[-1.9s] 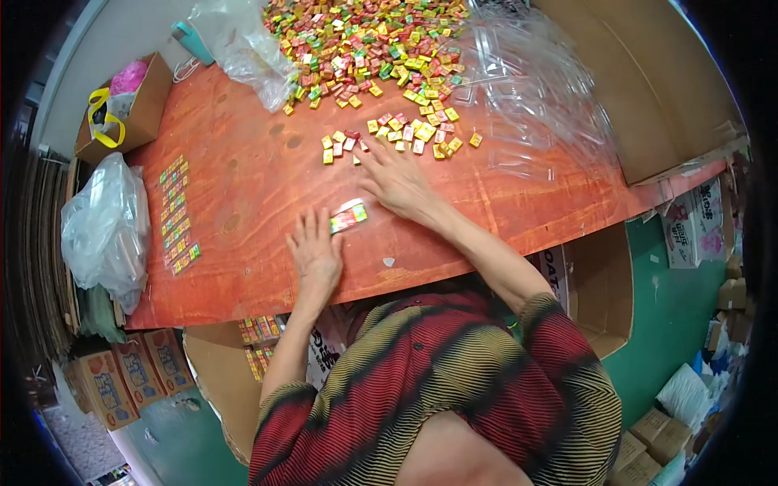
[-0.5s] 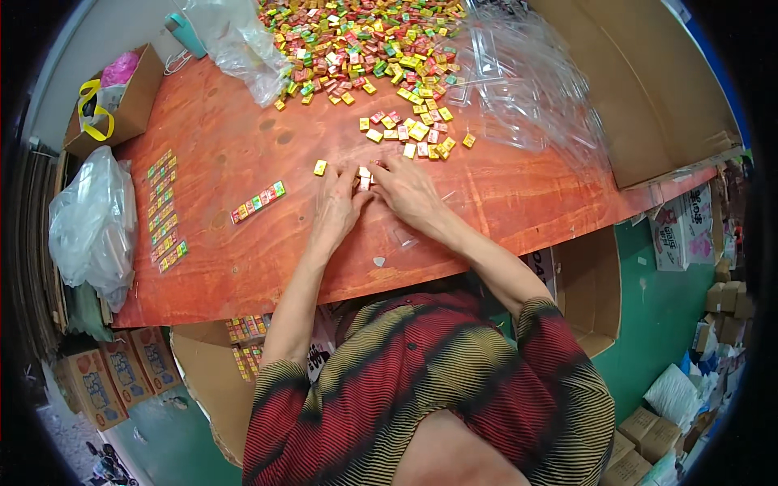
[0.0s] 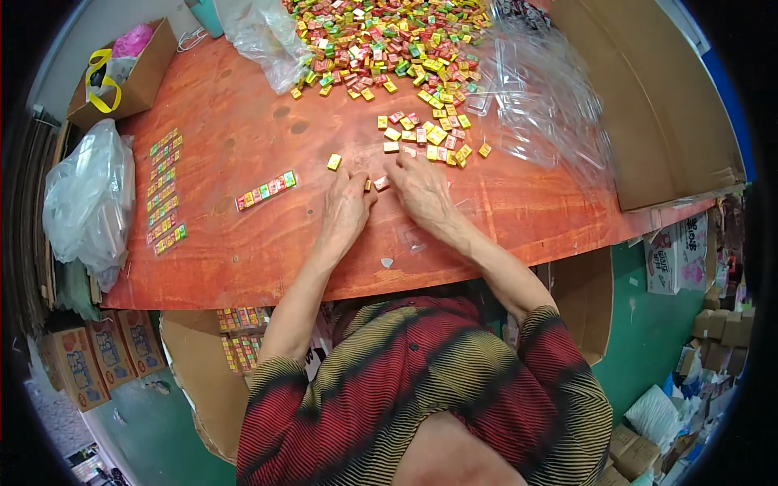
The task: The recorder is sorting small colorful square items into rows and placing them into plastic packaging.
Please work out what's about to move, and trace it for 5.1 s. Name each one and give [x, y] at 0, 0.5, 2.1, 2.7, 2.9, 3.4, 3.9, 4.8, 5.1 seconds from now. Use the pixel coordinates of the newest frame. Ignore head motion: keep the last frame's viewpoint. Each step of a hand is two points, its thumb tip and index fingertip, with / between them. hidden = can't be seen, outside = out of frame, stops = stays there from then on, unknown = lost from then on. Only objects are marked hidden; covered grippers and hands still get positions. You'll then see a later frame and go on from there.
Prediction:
yellow wrapped candy: [333, 162] [333, 162] [333, 162] [330, 165] [369, 154] [385, 186] [399, 187] [408, 187] [408, 187]
left hand: [372, 194]/[368, 179] [369, 200]/[372, 175] [379, 200]/[372, 184] [349, 212]/[346, 196] [365, 200]/[364, 176] [380, 208]/[378, 185] [400, 205]/[398, 175] [404, 208]/[407, 175] [402, 205]/[404, 177]
right hand: [400, 180]/[400, 175] [393, 156]/[387, 146] [397, 188]/[396, 183] [338, 165]/[339, 163] [377, 159]/[374, 147] [397, 195]/[393, 176] [424, 190]/[421, 175] [441, 200]/[434, 180] [451, 196]/[449, 181]

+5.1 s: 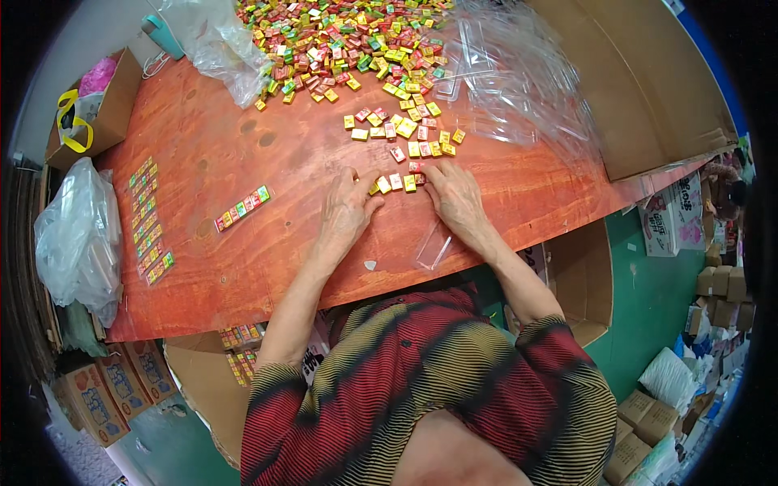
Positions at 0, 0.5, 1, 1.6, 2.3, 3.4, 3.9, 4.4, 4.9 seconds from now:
clear plastic candy tray: [435, 241] [435, 241] [435, 241] [435, 241] [423, 254] [390, 248] stops
red wrapped candy: [419, 179] hidden hidden hidden [414, 185] [422, 186] [345, 187] [349, 190] [350, 190]
yellow wrapped candy: hidden hidden hidden [349, 195] [348, 189] [347, 187] [332, 191] hidden hidden
left hand: [381, 202]/[380, 174] [376, 209]/[375, 177] [367, 201]/[355, 181] [358, 209]/[352, 179] [359, 199]/[355, 177] [350, 197]/[351, 178] [344, 205]/[330, 183] [364, 204]/[359, 171] [376, 203]/[373, 175]
right hand: [431, 187]/[427, 172] [427, 188]/[427, 178] [413, 196]/[418, 180] [410, 202]/[412, 174] [417, 256]/[411, 230] [423, 198]/[427, 177] [352, 197]/[358, 176] [396, 197]/[390, 165] [399, 198]/[386, 173]

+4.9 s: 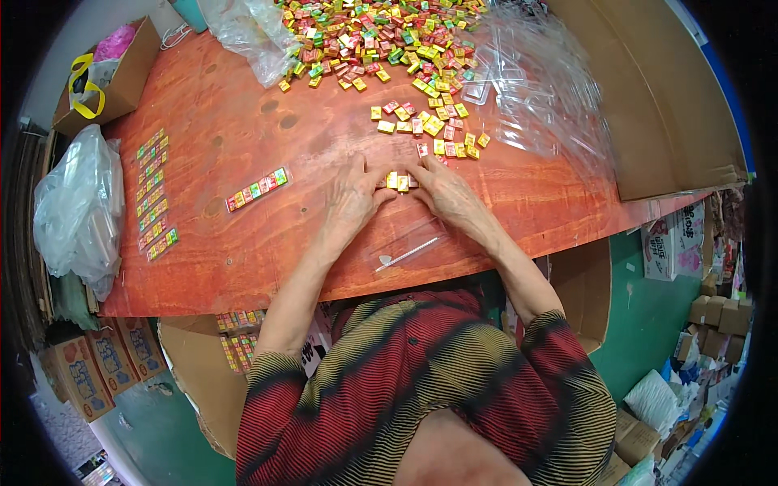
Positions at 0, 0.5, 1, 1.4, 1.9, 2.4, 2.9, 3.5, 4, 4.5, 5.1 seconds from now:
yellow wrapped candy: [402, 183] [403, 180] [400, 180] [400, 180] [400, 180] [400, 180] [400, 180] [400, 178] [414, 204] [427, 231] [426, 223]
red wrapped candy: [381, 178] [381, 179] [380, 180] [382, 180] hidden hidden hidden hidden hidden hidden [395, 235]
yellow wrapped candy: [391, 180] [391, 178] [392, 179] [394, 178] [387, 177] [388, 181] [391, 179] [369, 183] [382, 182] [409, 239] [405, 232]
red wrapped candy: [412, 182] [413, 179] [411, 179] [411, 179] [411, 179] [411, 179] [411, 179] hidden hidden hidden [437, 218]
yellow wrapped candy: hidden hidden [435, 181] [449, 174] stops
green wrapped candy: hidden hidden hidden hidden hidden hidden [394, 60] [385, 181] [391, 184] [418, 235] [416, 228]
left hand: [392, 197]/[392, 170] [388, 198]/[383, 167] [370, 201]/[369, 169] [381, 199]/[380, 168] [386, 190]/[383, 169] [388, 195]/[385, 174] [391, 190]/[386, 172] [369, 198]/[365, 177] [383, 194]/[380, 174] [410, 266]/[401, 235] [397, 262]/[390, 231]
right hand: [416, 195]/[406, 169] [417, 193]/[411, 163] [435, 189]/[433, 164] [409, 188]/[410, 170] [399, 173]/[400, 161] [432, 80]/[435, 81] [393, 65]/[402, 60] [399, 193]/[398, 164] [399, 192]/[395, 176] [436, 245]/[428, 222] [436, 236]/[435, 224]

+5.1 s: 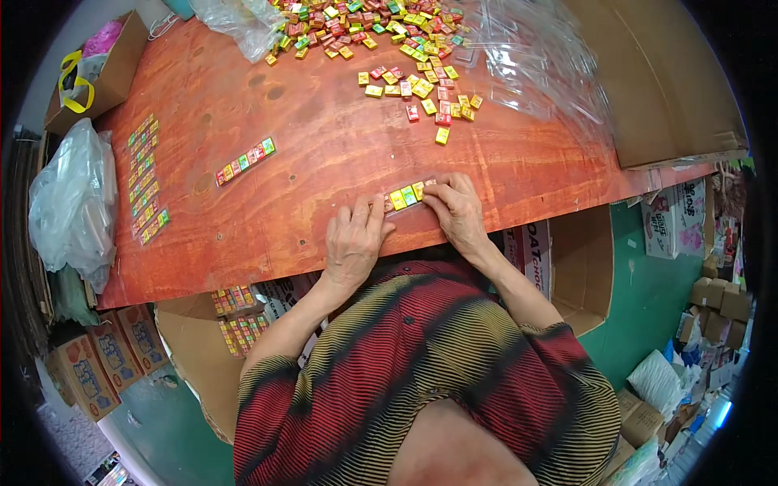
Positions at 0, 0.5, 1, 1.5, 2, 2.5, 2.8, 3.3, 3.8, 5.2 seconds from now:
clear plastic candy tray: [400, 199] [394, 199] [378, 202] [356, 205] [256, 203] stops
empty clear plastic tray: hidden hidden hidden hidden hidden [521, 103] [481, 148] [473, 152] [502, 143] [409, 184]
red wrapped candy: [388, 203] [380, 200] [369, 202] hidden hidden hidden hidden hidden hidden hidden
yellow wrapped candy: [397, 199] [391, 197] [378, 198] hidden hidden hidden hidden hidden hidden hidden
green wrapped candy: [408, 196] [404, 194] [390, 196] hidden hidden hidden hidden hidden hidden hidden
yellow wrapped candy: hidden hidden hidden [472, 103] [472, 103] [472, 103] [445, 157] [426, 174] hidden [406, 158]
left hand: [391, 231]/[382, 199] [382, 230]/[375, 194] [388, 234]/[358, 190] [377, 239]/[349, 195] [275, 214]/[253, 192] [385, 184]/[382, 159] [399, 173]/[399, 139] [428, 203]/[429, 174] [440, 172]/[442, 149] [373, 174]/[356, 149]
right hand: [430, 203]/[428, 191] [430, 204]/[428, 187] [401, 230]/[408, 178] [372, 228]/[376, 183] [420, 138]/[433, 101] [489, 116]/[489, 102] [458, 166]/[456, 156] [454, 167]/[458, 160] [474, 153]/[478, 151] [425, 129]/[424, 104]

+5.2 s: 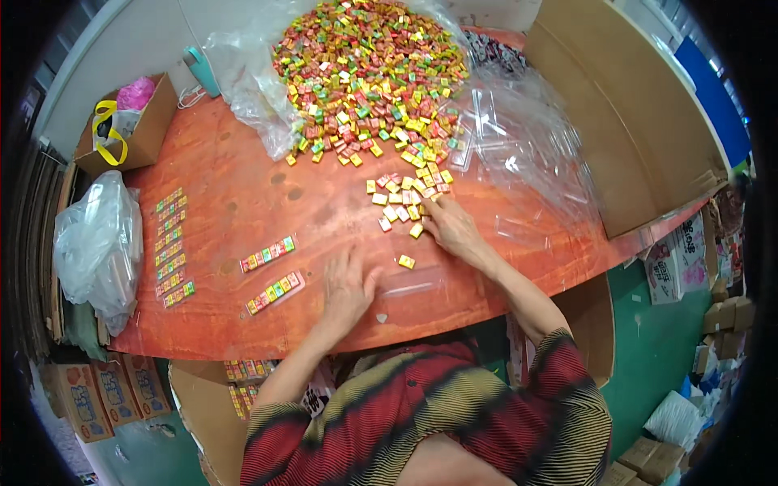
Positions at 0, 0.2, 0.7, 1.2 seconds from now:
bunch of colorful wrapped candies: [368, 55] [368, 55] [366, 65] [377, 101]
left hand: [380, 270]/[366, 247] [354, 184]/[344, 166] [316, 68]/[305, 71] [372, 100]/[371, 96]
right hand: [427, 227]/[426, 203] [402, 173]/[396, 158] [422, 68]/[426, 56] [390, 94]/[386, 90]

